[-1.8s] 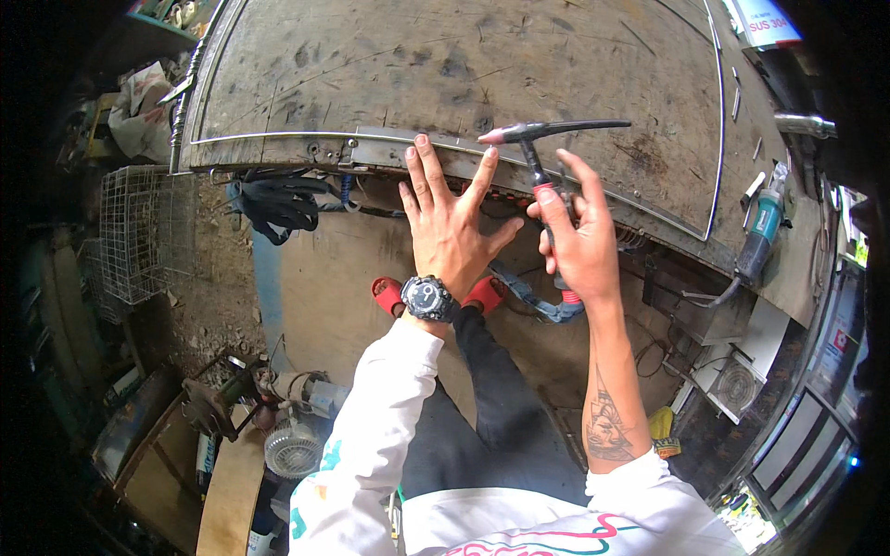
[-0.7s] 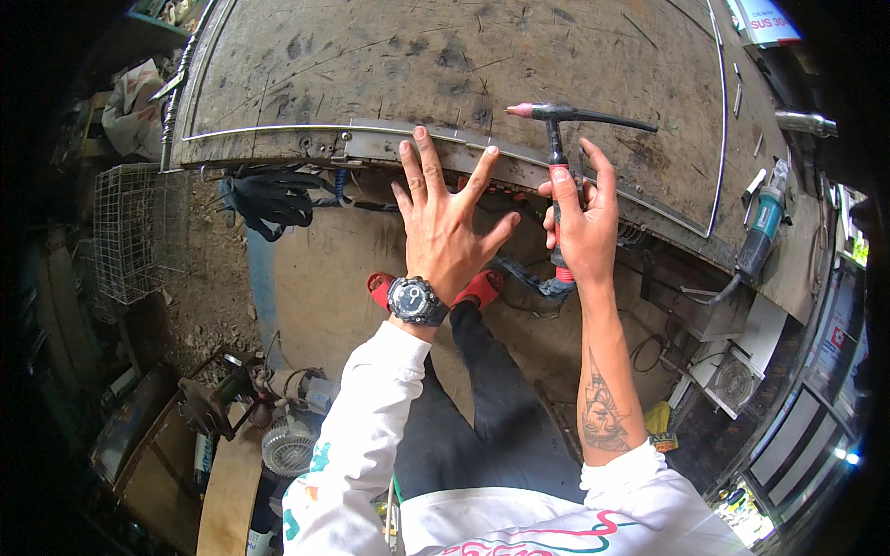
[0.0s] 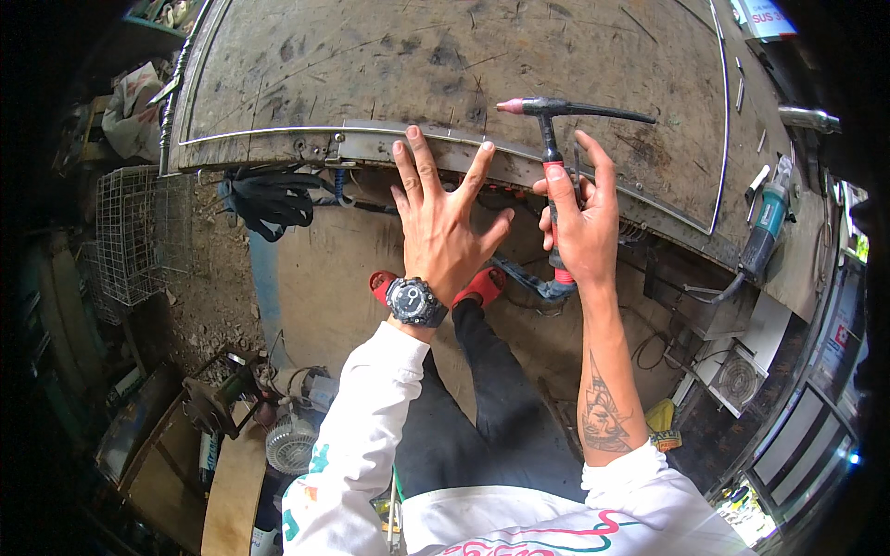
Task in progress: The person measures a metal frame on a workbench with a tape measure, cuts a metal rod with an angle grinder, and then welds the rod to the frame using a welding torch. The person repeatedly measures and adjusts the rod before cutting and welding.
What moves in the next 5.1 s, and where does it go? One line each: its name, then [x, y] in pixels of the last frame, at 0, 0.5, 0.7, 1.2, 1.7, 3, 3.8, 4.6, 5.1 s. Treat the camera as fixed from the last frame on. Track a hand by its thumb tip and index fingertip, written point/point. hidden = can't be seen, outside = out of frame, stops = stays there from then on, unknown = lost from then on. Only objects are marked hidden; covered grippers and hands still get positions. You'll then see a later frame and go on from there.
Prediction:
red and black welding torch: [552, 153] [553, 152] [560, 151] [528, 170] [528, 170] [527, 169] [592, 149] stops
right hand: [551, 168]/[574, 137] [553, 166]/[576, 134] [556, 167]/[579, 136] [531, 187]/[547, 151] [531, 187]/[546, 151] [530, 187]/[544, 151] [562, 171]/[588, 171] stops

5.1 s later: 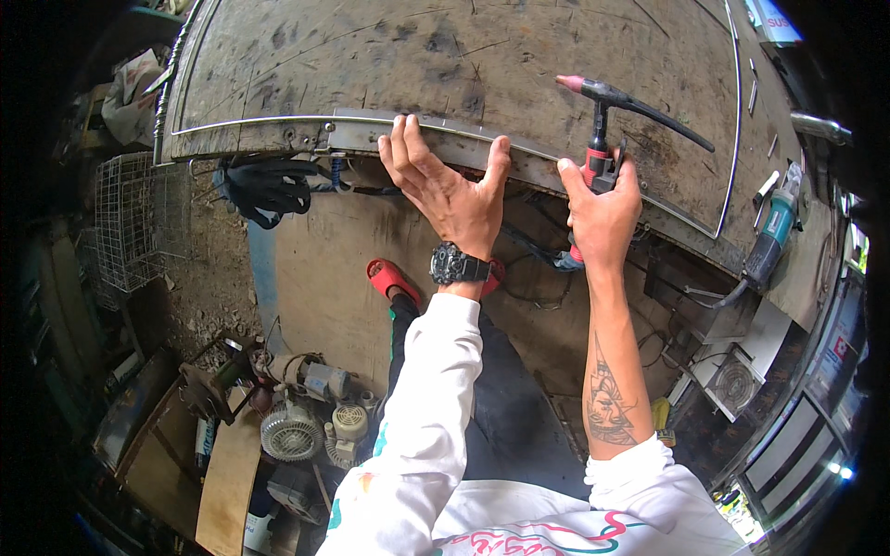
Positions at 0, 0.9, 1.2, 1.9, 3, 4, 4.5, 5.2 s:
red and black welding torch: [598, 145] [623, 137] [527, 162] [527, 160] [528, 161] [525, 168] [526, 168] [524, 184]
right hand: [563, 162]/[588, 168] [623, 155]/[646, 125] [530, 179]/[551, 133] [532, 180]/[546, 138] [531, 183]/[544, 141] [527, 187]/[547, 138] [530, 187]/[550, 140] [523, 205]/[553, 160]

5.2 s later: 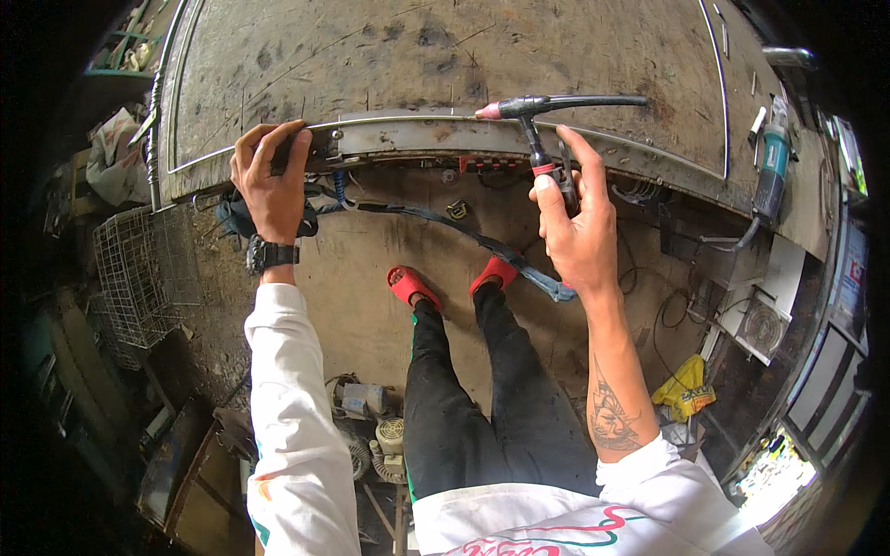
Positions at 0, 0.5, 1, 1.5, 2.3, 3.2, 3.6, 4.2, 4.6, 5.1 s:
red and black welding torch: [540, 158] [529, 171] [525, 174] [521, 174] [534, 196] [613, 251] [755, 320] [803, 159] [794, 120] [810, 149]
rectangular metal rod frame: [452, 115] [447, 115] [450, 114] [453, 112] [462, 115] [470, 123] hidden [179, 33] [232, 42] [364, 108]
right hand: [543, 179]/[562, 132] [527, 191]/[553, 145] [521, 195]/[552, 150] [514, 197]/[550, 152] [514, 203]/[537, 168] [609, 266]/[638, 236] [755, 323]/[758, 309] [815, 171]/[806, 163] [802, 127]/[792, 121] [821, 156]/[813, 142]

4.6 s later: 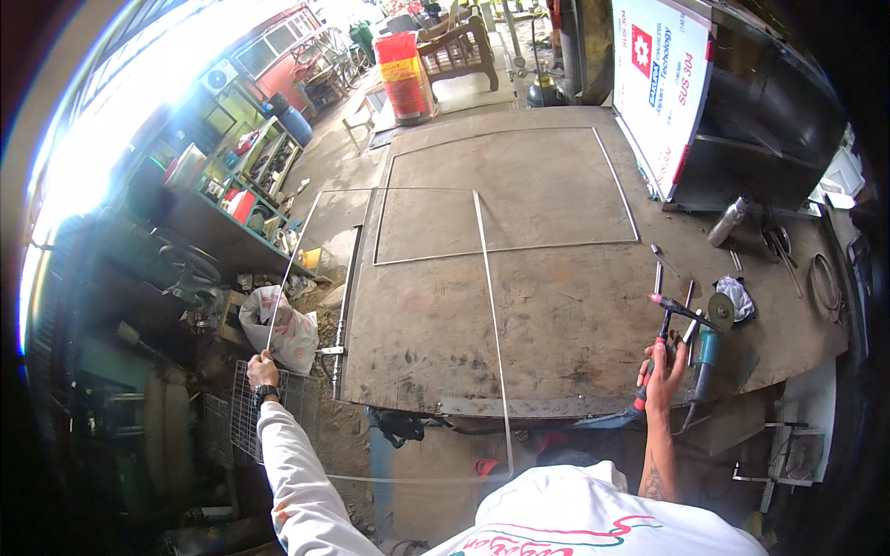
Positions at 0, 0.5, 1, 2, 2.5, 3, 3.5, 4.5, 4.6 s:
red and black welding torch: [661, 341] [672, 354] [659, 387] [515, 417] stops
rectangular metal rod frame: [382, 327] [448, 390] [501, 399] [489, 398] stops
left hand: [266, 348]/[267, 358] [462, 385]/[470, 387] [514, 415]/[517, 410] [457, 402]/[454, 398] stops
right hand: [663, 343]/[665, 338] [678, 354]/[682, 342] [659, 389]/[677, 371] [511, 423]/[526, 403] [510, 425]/[523, 406] [507, 424]/[519, 404] [508, 426]/[524, 405] stops

